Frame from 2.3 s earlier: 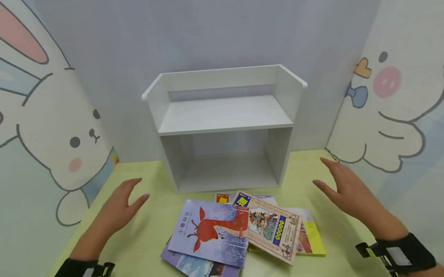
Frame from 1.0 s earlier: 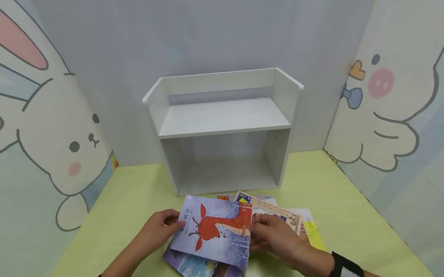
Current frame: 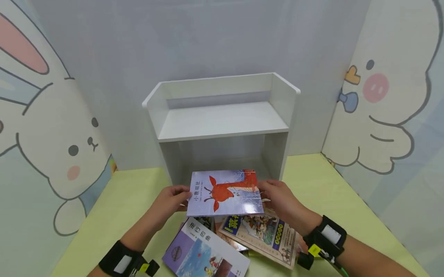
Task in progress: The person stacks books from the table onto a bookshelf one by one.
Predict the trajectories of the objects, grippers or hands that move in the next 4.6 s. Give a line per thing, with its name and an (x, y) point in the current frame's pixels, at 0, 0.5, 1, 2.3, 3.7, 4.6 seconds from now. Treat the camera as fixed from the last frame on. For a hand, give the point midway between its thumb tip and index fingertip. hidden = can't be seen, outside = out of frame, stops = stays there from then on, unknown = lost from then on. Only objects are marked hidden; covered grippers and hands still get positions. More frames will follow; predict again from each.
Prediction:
lavender book with red deer cover: (225, 192) (227, 165) (227, 160) (226, 178) stops
left hand: (197, 192) (204, 170) (206, 162) (209, 181) (206, 202) (237, 206)
right hand: (257, 184) (256, 158) (255, 153) (245, 171) (306, 210) (297, 237)

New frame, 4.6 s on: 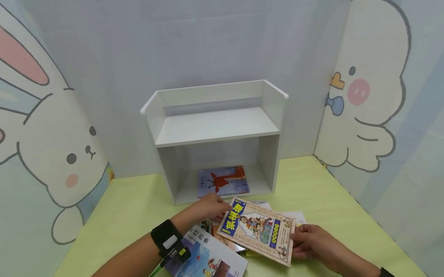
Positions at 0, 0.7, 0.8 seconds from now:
beige book with blue and yellow title: (257, 229) (256, 216) (255, 213)
left hand: (234, 208) (230, 199) (228, 197)
right hand: (292, 235) (292, 217) (291, 212)

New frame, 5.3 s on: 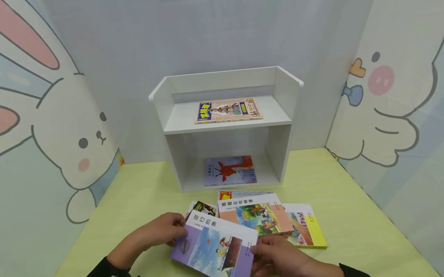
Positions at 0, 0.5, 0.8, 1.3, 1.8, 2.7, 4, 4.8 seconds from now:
purple and white book with sky picture: (216, 245) (228, 211) (231, 182) (229, 161) (230, 164) (231, 172) (229, 176) (229, 176)
left hand: (190, 232) (200, 208) (207, 184) (211, 163) (213, 163) (215, 171) (202, 199) (221, 215)
right hand: (253, 250) (262, 199) (260, 172) (256, 153) (255, 156) (255, 166) (283, 186) (280, 209)

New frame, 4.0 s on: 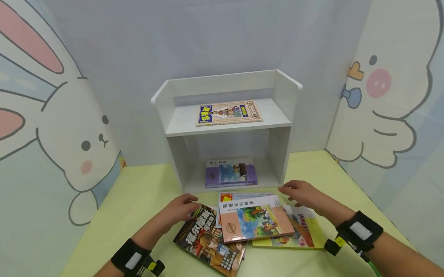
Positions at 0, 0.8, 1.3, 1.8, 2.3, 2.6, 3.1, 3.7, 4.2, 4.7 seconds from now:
peach and white book with green picture: (255, 219) (250, 217) (244, 198) (228, 165) (230, 157) (232, 161) (233, 168) (232, 168) (227, 167) (227, 167)
left hand: (203, 201) (222, 217) (221, 210) (211, 171) (212, 159) (213, 162) (215, 169) (215, 171) (213, 176) (201, 201)
right hand: (283, 188) (281, 210) (279, 202) (261, 167) (255, 155) (255, 159) (255, 169) (253, 169) (263, 174) (290, 191)

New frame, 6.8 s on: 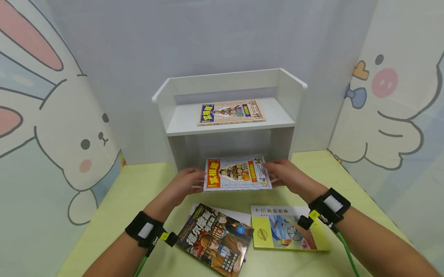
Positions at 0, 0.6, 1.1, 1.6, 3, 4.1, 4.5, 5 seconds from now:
pale blue book with red and yellow title: (237, 173) (233, 152) (232, 161) (232, 165) (232, 170) stops
dark detective comic book: (214, 239) (214, 239) (214, 239) (214, 239) (214, 239) (214, 243) (215, 236) (219, 211)
left hand: (210, 174) (212, 153) (213, 161) (214, 168) (198, 202) (196, 224) (193, 222) (192, 201)
right hand: (265, 166) (257, 144) (257, 154) (255, 164) (270, 211) (253, 241) (252, 233) (256, 204)

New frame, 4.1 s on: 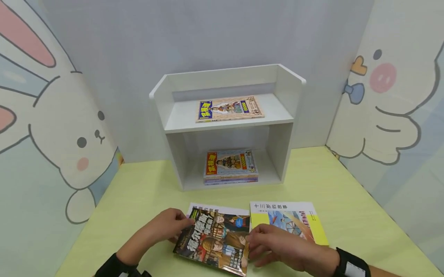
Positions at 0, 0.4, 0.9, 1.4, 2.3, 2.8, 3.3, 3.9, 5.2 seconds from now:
dark detective comic book: (214, 239) (214, 232) (218, 208) (231, 172) (232, 147) (232, 158) (231, 162) stops
left hand: (195, 221) (193, 219) (191, 198) (204, 168) (208, 148) (212, 159) stops
right hand: (252, 237) (251, 229) (255, 201) (262, 165) (258, 141) (257, 151) (256, 155) (258, 159) (308, 209)

